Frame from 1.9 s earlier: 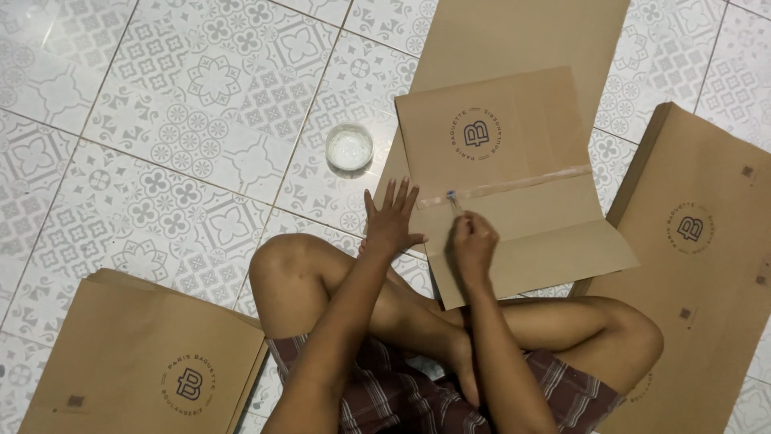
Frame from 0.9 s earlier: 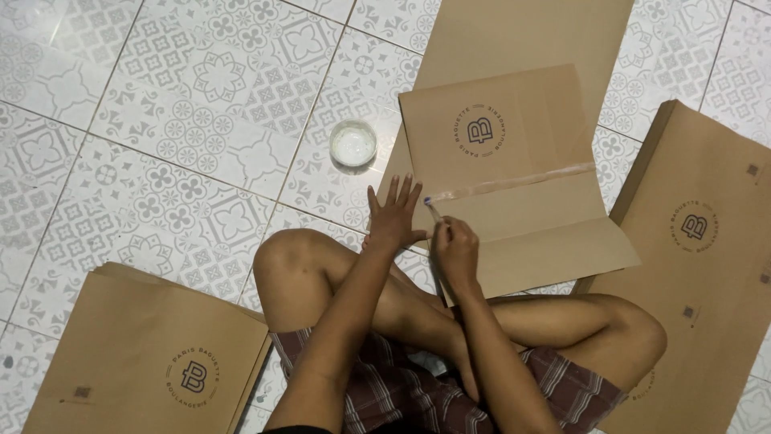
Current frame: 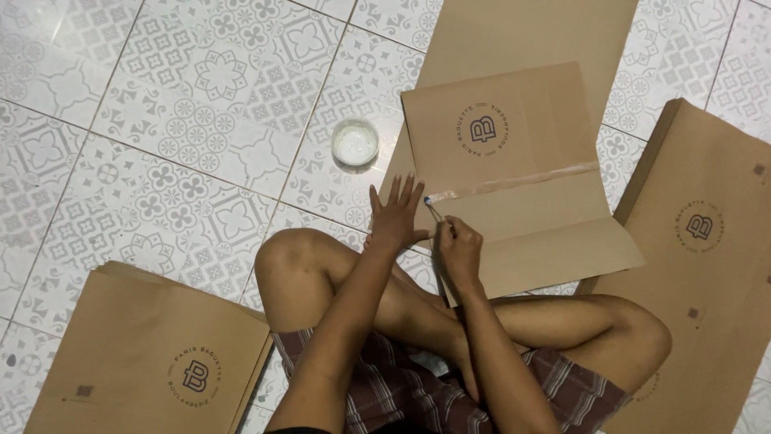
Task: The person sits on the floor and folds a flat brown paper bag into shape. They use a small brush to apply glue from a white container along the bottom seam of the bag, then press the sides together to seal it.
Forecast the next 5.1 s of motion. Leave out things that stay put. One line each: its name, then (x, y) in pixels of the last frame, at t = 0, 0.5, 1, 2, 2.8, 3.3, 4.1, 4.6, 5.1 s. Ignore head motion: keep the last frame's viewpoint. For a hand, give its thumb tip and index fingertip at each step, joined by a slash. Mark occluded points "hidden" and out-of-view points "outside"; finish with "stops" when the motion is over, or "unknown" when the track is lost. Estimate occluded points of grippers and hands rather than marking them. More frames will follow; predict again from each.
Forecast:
small blue-tipped glue brush: (435, 211) (433, 211) (437, 208) (434, 209) (568, 181) (598, 177) (388, 152) (368, 162) (368, 162)
left hand: (431, 235)/(422, 184) (432, 234)/(422, 183) (431, 234)/(421, 182) (432, 235)/(423, 182) (434, 233)/(422, 181) (435, 231)/(423, 180) (424, 228)/(407, 194) (427, 225)/(408, 180) (407, 216)/(415, 187)
right hand: (447, 222)/(444, 220) (443, 224)/(440, 222) (449, 217)/(447, 215) (443, 219)/(440, 218) (588, 190)/(584, 188) (617, 180)/(615, 180) (402, 156)/(401, 154) (486, 163)/(486, 162) (614, 240)/(613, 240)

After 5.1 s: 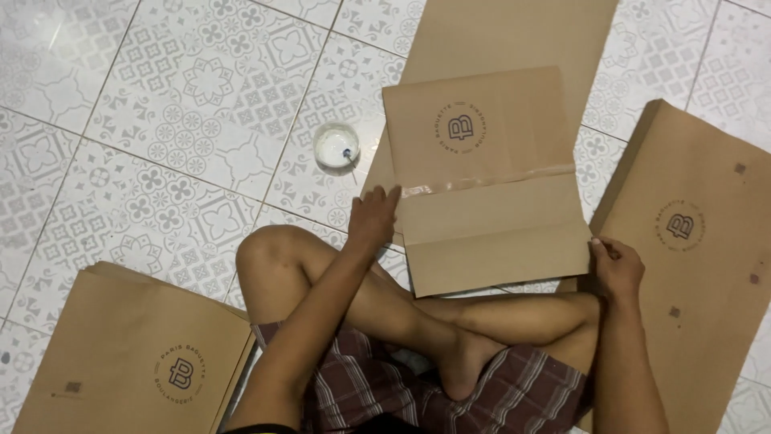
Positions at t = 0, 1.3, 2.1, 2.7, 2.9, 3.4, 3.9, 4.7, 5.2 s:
left hand: (390, 216)/(397, 188) (389, 227)/(366, 220) (398, 194)/(380, 173) (387, 186)/(375, 171) (387, 187)/(378, 179) (386, 187)/(378, 180) (389, 184)/(383, 173) (383, 177)/(380, 169) (385, 178)/(379, 173)
right hand: (595, 240)/(595, 239) (564, 248)/(569, 245) (543, 231)/(556, 226) (554, 231)/(569, 222) (557, 230)/(569, 223) (557, 231)/(563, 226) (557, 228)/(564, 224) stops

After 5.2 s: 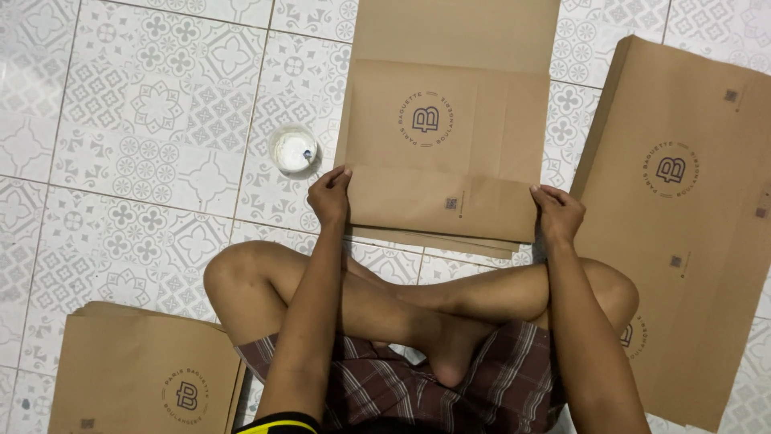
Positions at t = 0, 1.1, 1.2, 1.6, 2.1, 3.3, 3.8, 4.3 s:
left hand: (348, 172)/(342, 167) (347, 173)/(344, 170) (347, 173)/(344, 170) (347, 175)/(347, 170) (391, 190)/(376, 169) (382, 189)/(375, 170) (381, 189)/(375, 171) (356, 178)/(342, 169)
right hand: (531, 188)/(542, 187) (531, 190)/(539, 184) (531, 190)/(538, 184) (531, 189)/(537, 186) (534, 189)/(543, 183) (437, 200)/(436, 179) (516, 203)/(523, 181) (532, 191)/(538, 187)

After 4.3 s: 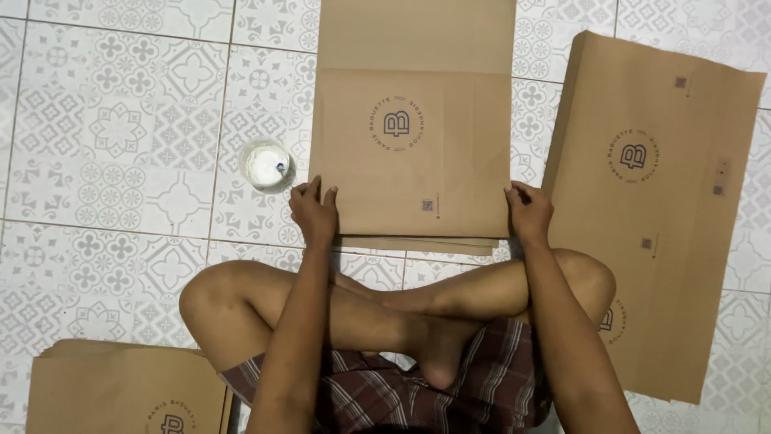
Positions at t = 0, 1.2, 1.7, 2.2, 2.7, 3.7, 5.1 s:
brown paper bag with round logo: (416, 154) (421, 151) (419, 157) (444, 139) (403, 145) (413, 140) (417, 134)
left hand: (333, 188)/(318, 180) (322, 180)/(311, 170) (324, 185)/(318, 179) (332, 178)/(325, 168) (373, 202)/(358, 171) (405, 226)/(399, 180) (406, 213)/(394, 168)
right hand: (507, 187)/(512, 183) (522, 176)/(526, 175) (510, 182)/(515, 184) (526, 182)/(527, 183) (469, 207)/(473, 195) (425, 234)/(422, 202) (365, 58)/(369, 39)

